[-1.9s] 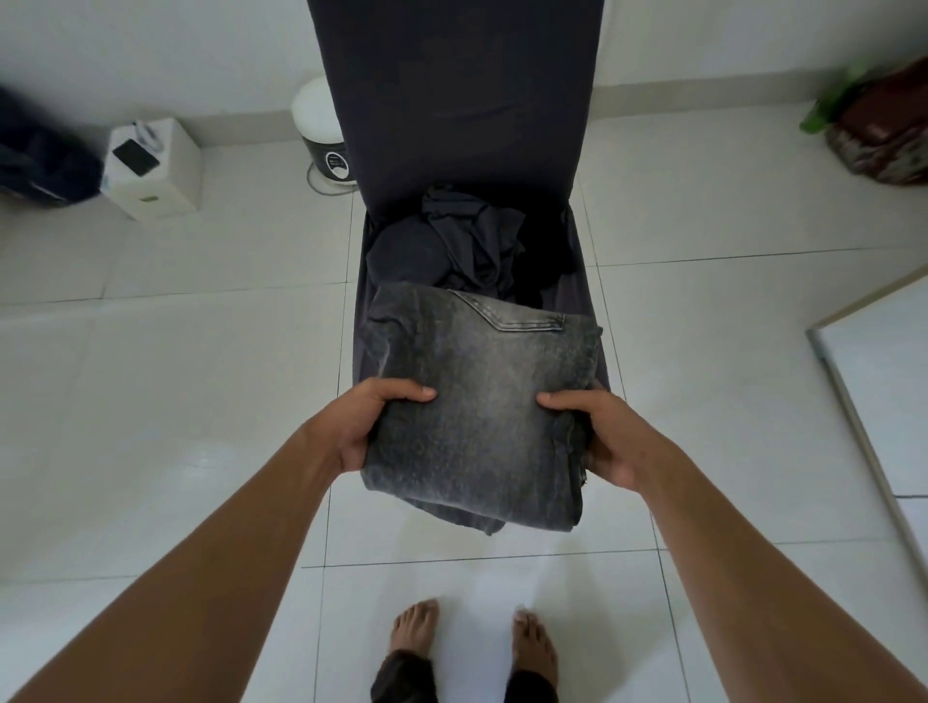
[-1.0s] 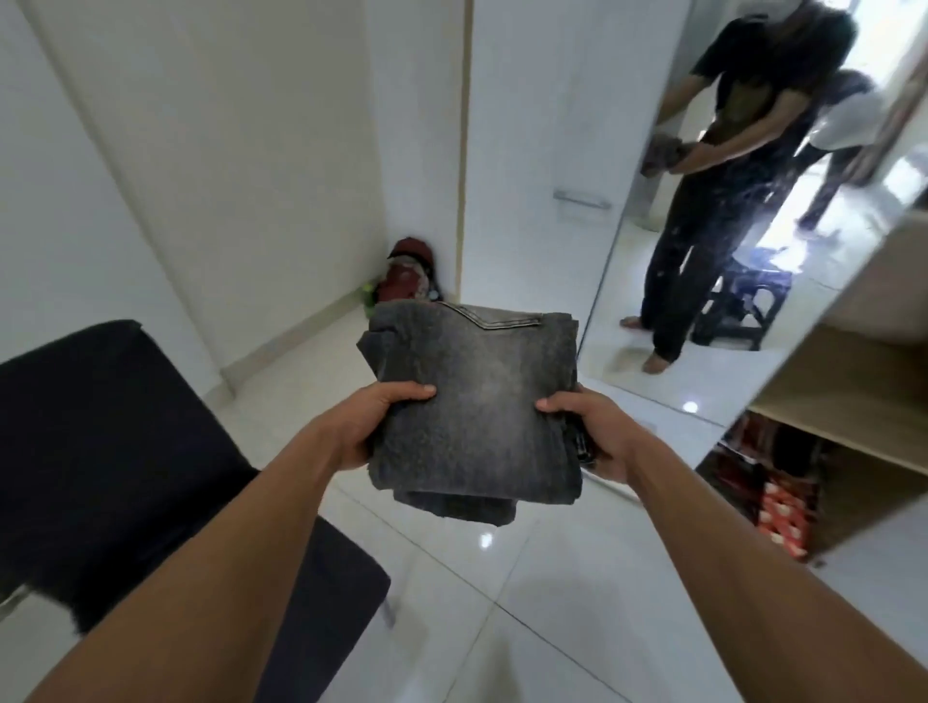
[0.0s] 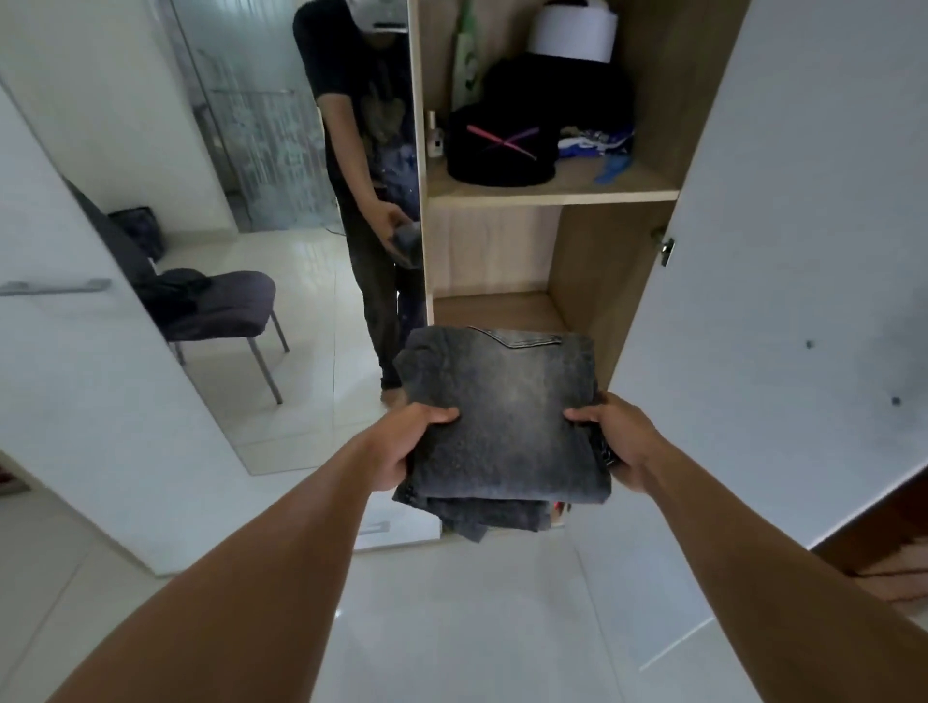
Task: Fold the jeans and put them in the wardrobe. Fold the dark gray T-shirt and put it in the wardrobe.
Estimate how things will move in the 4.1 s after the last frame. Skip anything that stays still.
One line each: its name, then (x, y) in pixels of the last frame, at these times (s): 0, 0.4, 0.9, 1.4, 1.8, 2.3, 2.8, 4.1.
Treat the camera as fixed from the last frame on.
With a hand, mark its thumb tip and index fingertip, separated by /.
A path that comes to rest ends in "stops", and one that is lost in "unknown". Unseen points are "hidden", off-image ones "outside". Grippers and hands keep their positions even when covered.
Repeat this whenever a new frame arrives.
folded gray jeans: (505, 420) (524, 366) (508, 346) (494, 346) (481, 328) (473, 316) (480, 311) hidden
left hand: (466, 416)/(450, 396) (496, 364)/(477, 352) (482, 341)/(448, 338) (498, 359)/(478, 343) (480, 342)/(459, 332) (467, 334)/(454, 322) (478, 331)/(464, 314) outside
right hand: (564, 420)/(563, 401) (561, 362)/(566, 362) (530, 339)/(532, 340) (519, 351)/(524, 344) (496, 345)/(506, 322) (487, 335)/(492, 317) (506, 326)/(511, 310) outside

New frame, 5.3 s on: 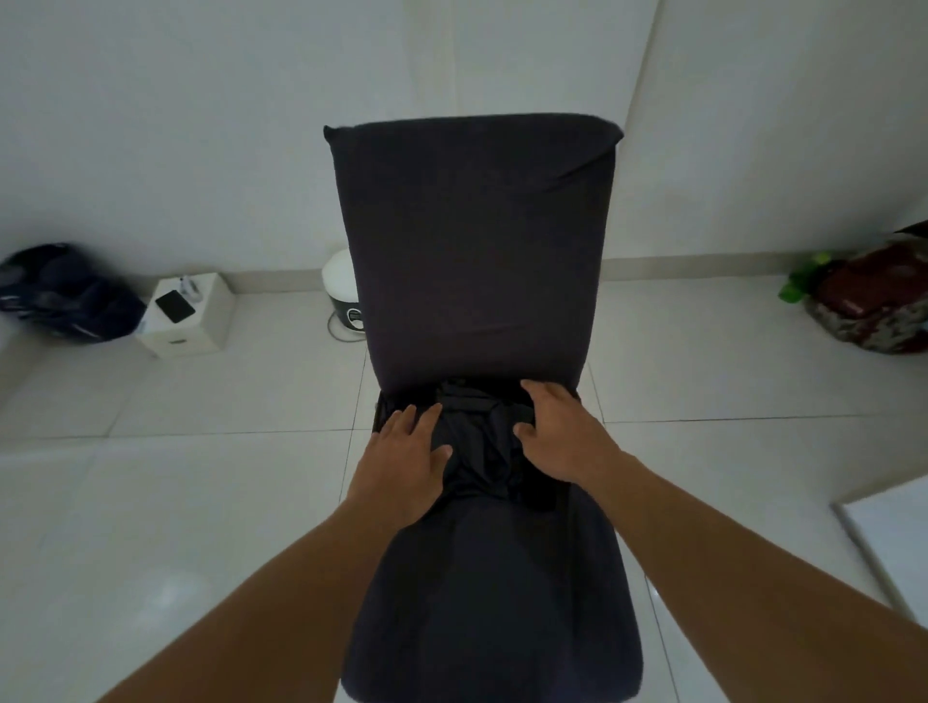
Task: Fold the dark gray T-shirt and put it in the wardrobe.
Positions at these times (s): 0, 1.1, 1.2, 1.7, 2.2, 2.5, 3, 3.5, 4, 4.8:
dark gray T-shirt: (476, 442) (435, 421) (431, 402) (407, 319) (398, 280) (422, 93) (423, 329) outside (628, 693) outside
left hand: (445, 443)/(432, 399) (448, 352)/(448, 335) (423, 338)/(440, 318) (411, 40)/(414, 84) outside unknown
right hand: (518, 423)/(526, 377) (480, 366)/(454, 348) (476, 375)/(472, 332) outside/(425, 145) (365, 166)/(462, 81) unknown

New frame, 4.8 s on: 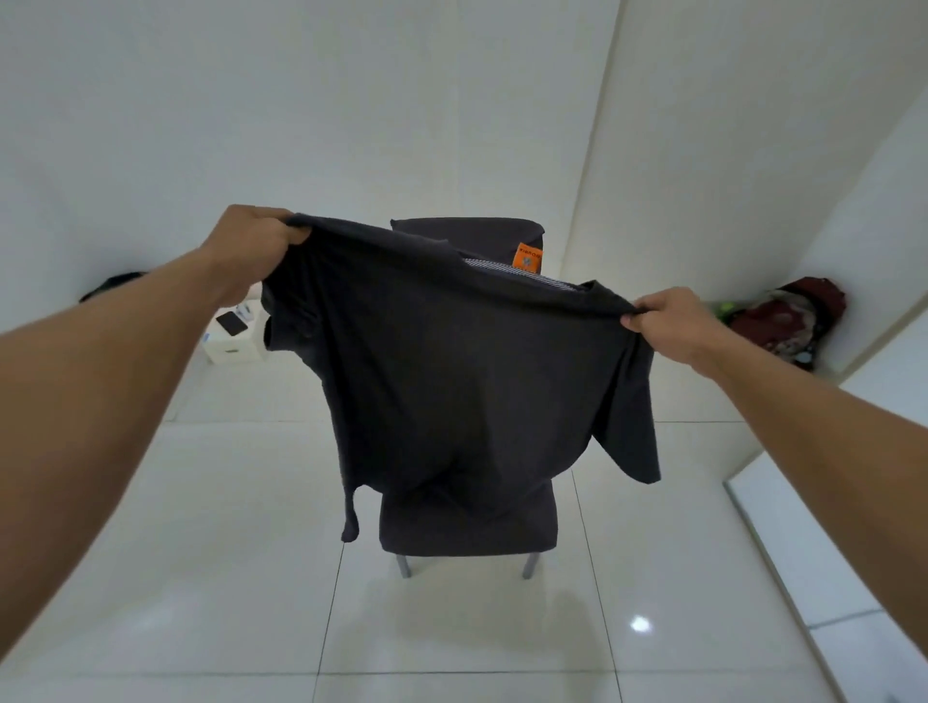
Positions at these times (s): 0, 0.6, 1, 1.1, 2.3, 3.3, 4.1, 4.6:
dark gray T-shirt: (461, 370) (445, 463) (455, 532) (461, 532) (468, 469) (449, 461) (436, 454) (436, 451)
left hand: (309, 237)/(321, 226) (250, 320)/(242, 341) (308, 358)/(307, 364) (320, 371)/(325, 372) (420, 405)/(397, 380) (422, 412)/(432, 405) (394, 416)/(404, 419) (387, 423)/(397, 412)
right hand: (625, 321)/(621, 333) (637, 357)/(643, 366) (587, 377)/(599, 390) (570, 372)/(581, 388) (509, 399)/(520, 376) (475, 457)/(499, 440) (401, 512)/(409, 516) (359, 526)/(391, 531)

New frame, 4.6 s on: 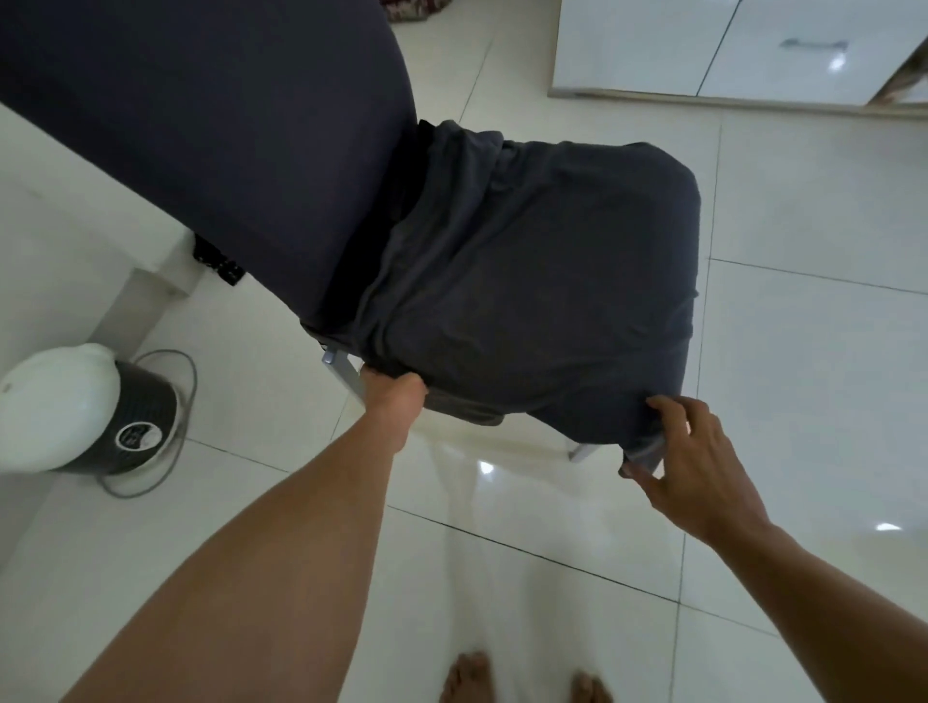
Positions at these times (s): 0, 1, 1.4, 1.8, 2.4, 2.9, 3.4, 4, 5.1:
dark gray T-shirt: (529, 287) (529, 311) (531, 314) (535, 313) (551, 292) (546, 271) (531, 268) (538, 247) (554, 252)
left hand: (418, 382)/(392, 363) (425, 462)/(420, 457) (397, 457)/(384, 464) (362, 452)/(390, 450) (392, 327)/(386, 347) (369, 250)/(375, 272) (358, 238)/(357, 274) (385, 175)/(397, 178) (430, 265)/(428, 225)
right hand: (623, 473)/(652, 408) (708, 490)/(695, 465) (716, 505)/(702, 471) (745, 483)/(724, 488) (794, 461)/(769, 466) (792, 420)/(771, 430) (759, 464)/(746, 481) (771, 337)/(766, 371) (719, 293)/(727, 326)

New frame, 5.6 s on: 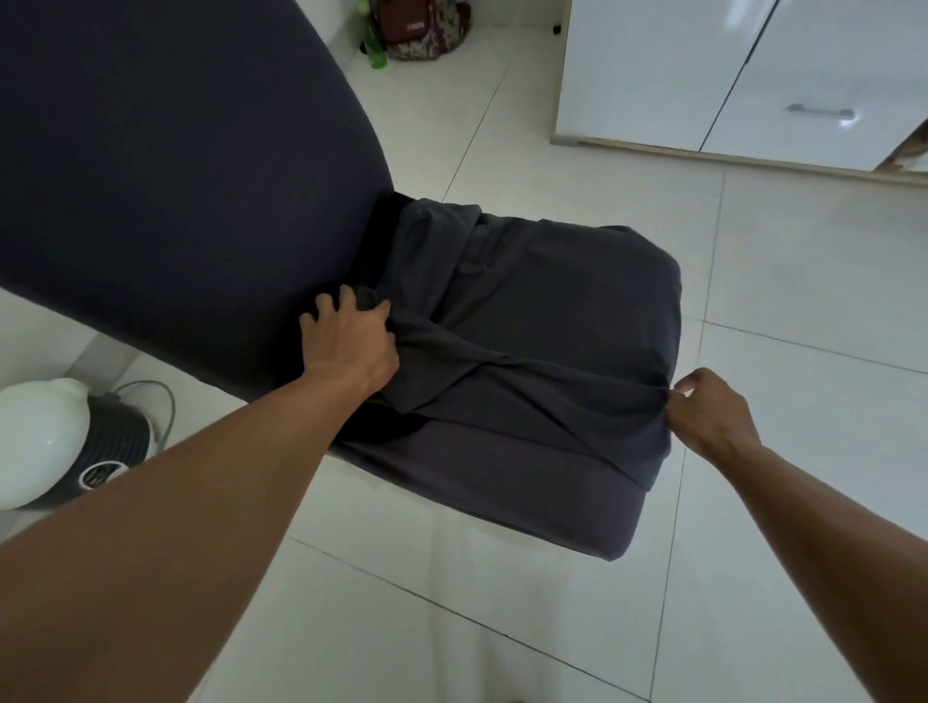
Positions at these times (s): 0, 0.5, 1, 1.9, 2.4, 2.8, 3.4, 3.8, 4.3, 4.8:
dark gray T-shirt: (522, 333) (523, 334) (515, 346) (514, 319) (514, 316) (512, 327) (514, 319) (503, 304) (507, 313) (527, 291)
left hand: (388, 333)/(382, 296) (462, 218)/(441, 193) (474, 202)/(456, 211) (462, 164)/(461, 168) (467, 164)/(454, 171) (442, 159)/(448, 191) (473, 178)/(478, 171) (496, 139)/(494, 132) (501, 120)/(493, 120) (494, 90)/(506, 96)
right hand: (681, 398)/(684, 390) (662, 274)/(665, 289) (622, 209)/(627, 256) (633, 212)/(641, 205) (656, 218)/(665, 229) (664, 237)/(664, 246) (675, 235)/(668, 234) (668, 216)/(674, 215) (703, 287)/(700, 281) (744, 270)/(761, 266)

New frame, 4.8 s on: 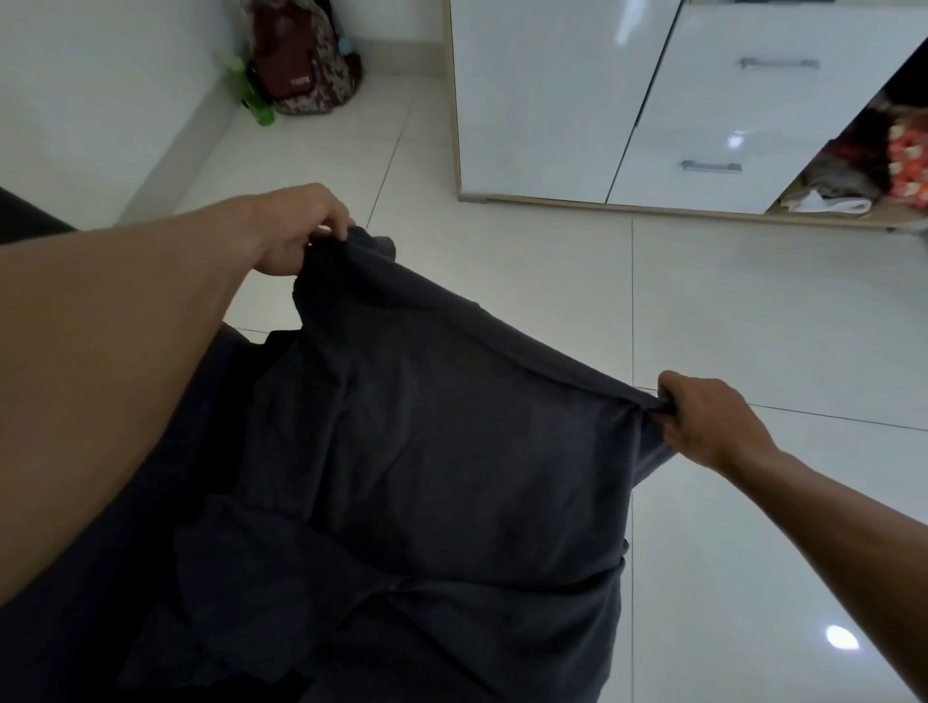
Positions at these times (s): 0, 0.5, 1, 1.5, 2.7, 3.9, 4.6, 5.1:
dark gray T-shirt: (420, 478) (417, 491) (404, 540) (396, 566) (407, 550) (407, 532) stops
left hand: (348, 242)/(366, 242) (261, 273)/(308, 256) (228, 393)/(238, 381) (135, 489)/(205, 500) (229, 529)/(255, 522) (245, 446)/(252, 482) (238, 494)/(254, 480) (315, 527)/(310, 482)
right hand: (661, 408)/(677, 413) (663, 421)/(694, 451) (679, 534)/(708, 567) (710, 631)/(702, 611) (663, 588)/(651, 597) (659, 597)/(647, 550) (627, 625)/(618, 575) (595, 550)/(602, 500)

